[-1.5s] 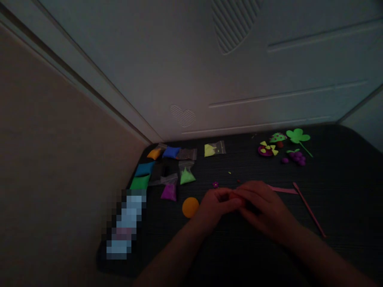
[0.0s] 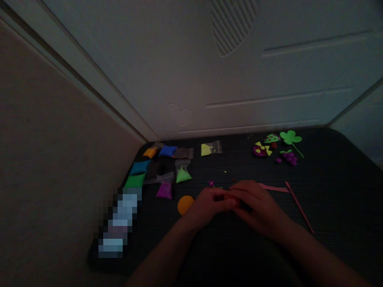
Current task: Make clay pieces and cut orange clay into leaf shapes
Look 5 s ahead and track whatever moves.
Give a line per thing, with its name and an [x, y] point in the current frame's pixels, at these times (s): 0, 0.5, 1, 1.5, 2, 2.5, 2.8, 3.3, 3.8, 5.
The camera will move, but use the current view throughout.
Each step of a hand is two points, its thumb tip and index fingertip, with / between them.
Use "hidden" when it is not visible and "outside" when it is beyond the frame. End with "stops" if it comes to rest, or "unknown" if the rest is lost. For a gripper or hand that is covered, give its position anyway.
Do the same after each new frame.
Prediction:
red clay ball: [232, 199] [231, 200] [232, 201] [233, 201] [234, 199] [234, 198] [232, 200] [206, 177] [214, 170] [212, 189]
left hand: [237, 203]/[239, 205] [238, 205]/[237, 203] [238, 206]/[238, 206] [240, 208]/[240, 206] [240, 207]/[238, 208] [239, 204]/[237, 209] [239, 204]/[240, 201] [213, 179]/[207, 169] [215, 175]/[216, 174] [201, 207]/[193, 187]
right hand: [235, 206]/[226, 194] [234, 209]/[226, 195] [232, 210]/[225, 198] [235, 207]/[228, 196] [237, 205]/[229, 194] [236, 205]/[228, 193] [236, 206]/[227, 194] [237, 198]/[235, 178] [243, 186]/[239, 170] [250, 184]/[253, 174]

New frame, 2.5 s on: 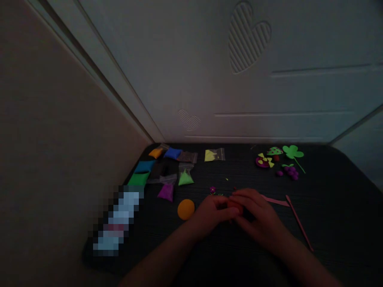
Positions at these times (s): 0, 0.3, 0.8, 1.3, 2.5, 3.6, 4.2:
red clay ball: [235, 206] [233, 207] [209, 183] [216, 176] [214, 195] stops
flat orange clay piece: [186, 210] [186, 210] [186, 210] [186, 210] [186, 210] [214, 226] [218, 233]
left hand: [239, 212]/[237, 217] [239, 212]/[240, 209] [215, 185]/[209, 175] [216, 182]/[217, 180] [200, 212]/[193, 191] [220, 251]/[213, 224] [223, 255]/[222, 241]
right hand: [236, 214]/[229, 200] [235, 215]/[227, 201] [237, 206]/[236, 186] [243, 196]/[241, 179] [250, 194]/[254, 184] [226, 233]/[222, 216] [222, 248]/[219, 239]

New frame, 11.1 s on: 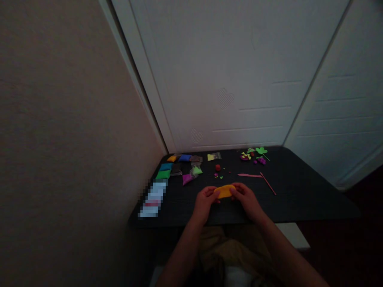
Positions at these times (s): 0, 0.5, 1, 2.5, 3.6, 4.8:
left hand: [220, 191]/[219, 188] [223, 199]/[225, 189] [231, 206]/[226, 191] [231, 208]/[225, 191] [228, 205]/[227, 193] [231, 204]/[231, 191]
right hand: [231, 188]/[229, 186] [235, 193]/[229, 190] [232, 201]/[227, 191] [233, 202]/[232, 189] [230, 204]/[226, 193] [233, 203]/[230, 191]

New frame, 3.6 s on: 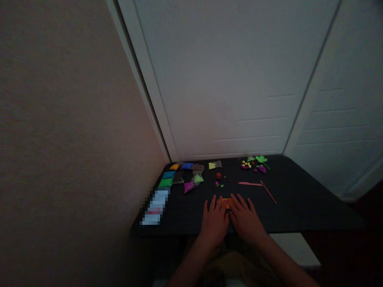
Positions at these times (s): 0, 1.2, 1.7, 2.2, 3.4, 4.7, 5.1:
left hand: [229, 214]/[228, 202] [232, 213]/[232, 200] [231, 213]/[227, 200] [230, 213]/[221, 199] stops

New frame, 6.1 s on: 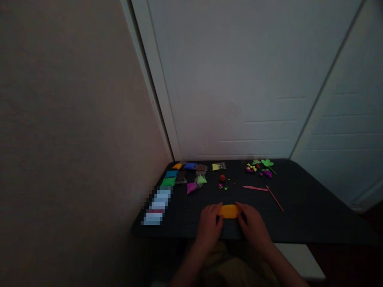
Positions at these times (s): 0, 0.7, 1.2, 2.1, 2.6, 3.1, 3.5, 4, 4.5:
flat orange clay piece: [229, 211] [231, 211] [230, 209] [231, 209] [231, 209] [230, 210] [230, 207] [228, 198] [227, 199]
pink plastic clay knife: [256, 188] [256, 188] [256, 188] [256, 188] [256, 188] [256, 188] [255, 188] [251, 182] [231, 199]
left hand: [221, 216]/[223, 204] [219, 213]/[222, 211] [219, 215]/[222, 208] [229, 214]/[228, 206] [226, 215]/[225, 204] [220, 215]/[222, 207] [229, 213]/[230, 200] [231, 206]/[228, 201] [230, 212]/[232, 207]
right hand: [240, 214]/[235, 204] [243, 213]/[238, 210] [242, 213]/[239, 205] [237, 215]/[230, 204] [241, 214]/[234, 203] [244, 213]/[239, 206] [258, 192]/[258, 188] [253, 185]/[255, 185] [241, 203]/[231, 198]

